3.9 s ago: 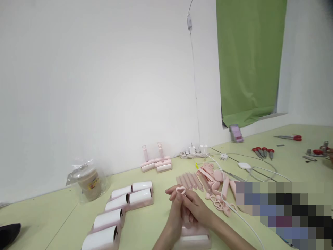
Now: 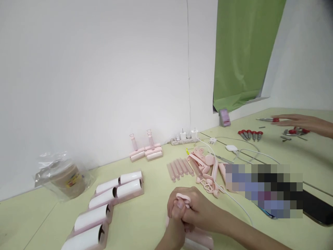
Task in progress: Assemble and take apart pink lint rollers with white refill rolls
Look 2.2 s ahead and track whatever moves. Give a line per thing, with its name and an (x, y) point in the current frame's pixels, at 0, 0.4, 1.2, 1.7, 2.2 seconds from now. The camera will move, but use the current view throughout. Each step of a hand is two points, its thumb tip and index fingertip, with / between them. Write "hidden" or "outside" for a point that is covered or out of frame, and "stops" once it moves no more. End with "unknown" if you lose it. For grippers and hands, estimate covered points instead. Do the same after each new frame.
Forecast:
pink lint roller with heart-topped handle: (190, 233) (186, 241) (184, 247) (180, 217) (179, 233)
left hand: (179, 197)/(186, 211) (191, 221)/(191, 220) (166, 218)/(187, 231) (180, 213)/(173, 221) unknown
right hand: (178, 208)/(171, 216) (184, 201)/(173, 206) (173, 211)/(162, 213) (174, 208)/(163, 225) (170, 220)/(157, 228)

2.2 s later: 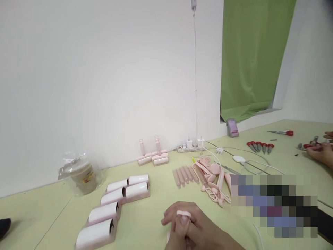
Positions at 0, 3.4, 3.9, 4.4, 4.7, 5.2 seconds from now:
pink lint roller with heart-topped handle: (184, 229) (142, 155) (144, 161) stops
white refill roll: (137, 190) (137, 190) (137, 190) (140, 192) (140, 191) (169, 212)
translucent pink roller cover: (138, 197) (138, 197) (138, 197) (142, 198) (143, 198) (169, 222)

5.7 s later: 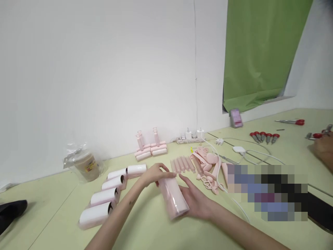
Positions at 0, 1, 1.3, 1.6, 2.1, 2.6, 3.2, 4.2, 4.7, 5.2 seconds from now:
white refill roll: (173, 197) (187, 200) (182, 220) (167, 208) (168, 212) (169, 204) (188, 179) (181, 192) (172, 197) (163, 201)
translucent pink roller cover: (172, 199) (159, 184) stops
round pink end cap: hidden (173, 197) (177, 192) (180, 187) (165, 205) (157, 189) (171, 172) (169, 191) (163, 200) (158, 208)
round pink end cap: hidden hidden hidden hidden hidden (191, 202) (205, 185) (195, 190) hidden hidden
left hand: (175, 174)/(169, 172) (156, 188)/(149, 178) (173, 198)/(175, 193) (172, 203)/(166, 189) (169, 209)/(174, 196) (158, 182)/(166, 189) (172, 165)/(179, 168) (169, 185)/(184, 181) unknown
right hand: (179, 176)/(167, 189) (182, 178)/(169, 188) (177, 191)/(167, 195) (180, 184)/(177, 179) (181, 214)/(164, 207) (187, 184)/(180, 182) (205, 166)/(200, 159) (194, 174)/(188, 163) (190, 150)/(190, 148) (190, 145)/(191, 143)

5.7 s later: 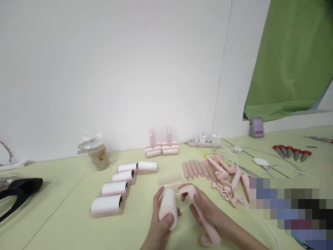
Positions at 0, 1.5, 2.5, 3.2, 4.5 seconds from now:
white refill roll: (169, 207) (198, 207) (187, 225) outside (185, 210)
translucent pink roller cover: (170, 181) (170, 181) (170, 181) (170, 181) (187, 218)
pink roller frame bracket: (201, 213) (217, 214) (193, 238) outside (181, 198)
left hand: (169, 214)/(164, 189) (189, 181)/(192, 184) outside/(190, 214) outside/(197, 244) (179, 219)/(172, 193)
right hand: (189, 194)/(183, 193) (208, 180)/(198, 176) (202, 235)/(197, 227) outside (174, 201)/(169, 191)

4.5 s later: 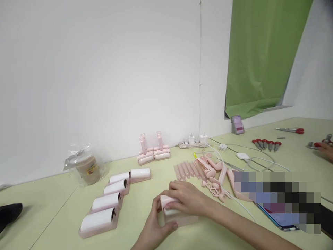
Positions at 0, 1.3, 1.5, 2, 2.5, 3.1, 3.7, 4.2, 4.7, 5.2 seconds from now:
white refill roll: (178, 212) (183, 217) (183, 216) (183, 218) (183, 218) (184, 220) (178, 221) (180, 220) stops
pink roller frame bracket: (174, 201) (180, 206) (181, 207) (181, 210) (181, 209) (182, 212) (176, 211) (182, 211) stops
translucent pink handle tube: (177, 172) (175, 174) (168, 164) (177, 194) (176, 190) (177, 195) (174, 196) (179, 197) stops
pink heart-shaped handle cap: hidden hidden hidden hidden hidden hidden (208, 166) (195, 171) (176, 180) (175, 179)
left hand: (174, 223)/(166, 197) (174, 223)/(168, 200) (174, 222)/(158, 193) (174, 223)/(160, 193) (174, 221)/(165, 196) (174, 223)/(173, 204) (172, 227)/(161, 192) (185, 189)/(186, 190) (177, 192)/(180, 197) (162, 177)/(182, 191)
right hand: (166, 205)/(162, 196) (168, 168)/(168, 164) (166, 170)/(168, 170) (178, 198)/(174, 194) (178, 194)/(172, 192) (180, 201)/(173, 200) (209, 172)/(205, 174) (192, 175)/(193, 174) (180, 189)/(174, 185) (171, 184)/(170, 186)

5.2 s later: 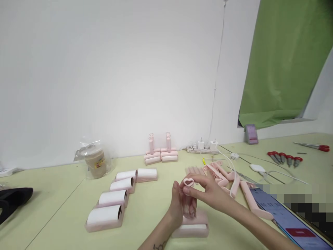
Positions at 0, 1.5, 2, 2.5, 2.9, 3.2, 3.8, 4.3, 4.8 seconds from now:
white refill roll: (190, 228) (171, 165) stops
translucent pink roller cover: (190, 234) (170, 168) stops
pink roller frame bracket: (191, 219) (171, 159) stops
translucent pink handle tube: (189, 201) (170, 150) stops
pink heart-shaped handle cap: (188, 183) (170, 140) stops
white refill roll: (104, 216) (104, 216) (106, 226) (176, 204) (199, 198) (202, 195) (206, 197) (211, 197) (205, 204)
translucent pink roller cover: (105, 226) (105, 226) (103, 238) (171, 212) (195, 193) (181, 184) (173, 204) (173, 200) (173, 200)
round pink end cap: hidden hidden hidden hidden hidden (191, 191) (196, 189) (183, 195) (191, 220)
round pink end cap: hidden hidden hidden hidden hidden (200, 185) (207, 186) (208, 185) (196, 201)
left hand: (174, 179)/(195, 197) (113, 215)/(80, 207) (119, 225)/(89, 219) (179, 229)/(163, 177) (201, 215)/(218, 189) (180, 198)/(179, 165) (180, 214)/(159, 188) (186, 193)/(185, 189) (182, 201)/(198, 210)
right hand: (184, 188)/(183, 190) (168, 142)/(167, 139) unknown

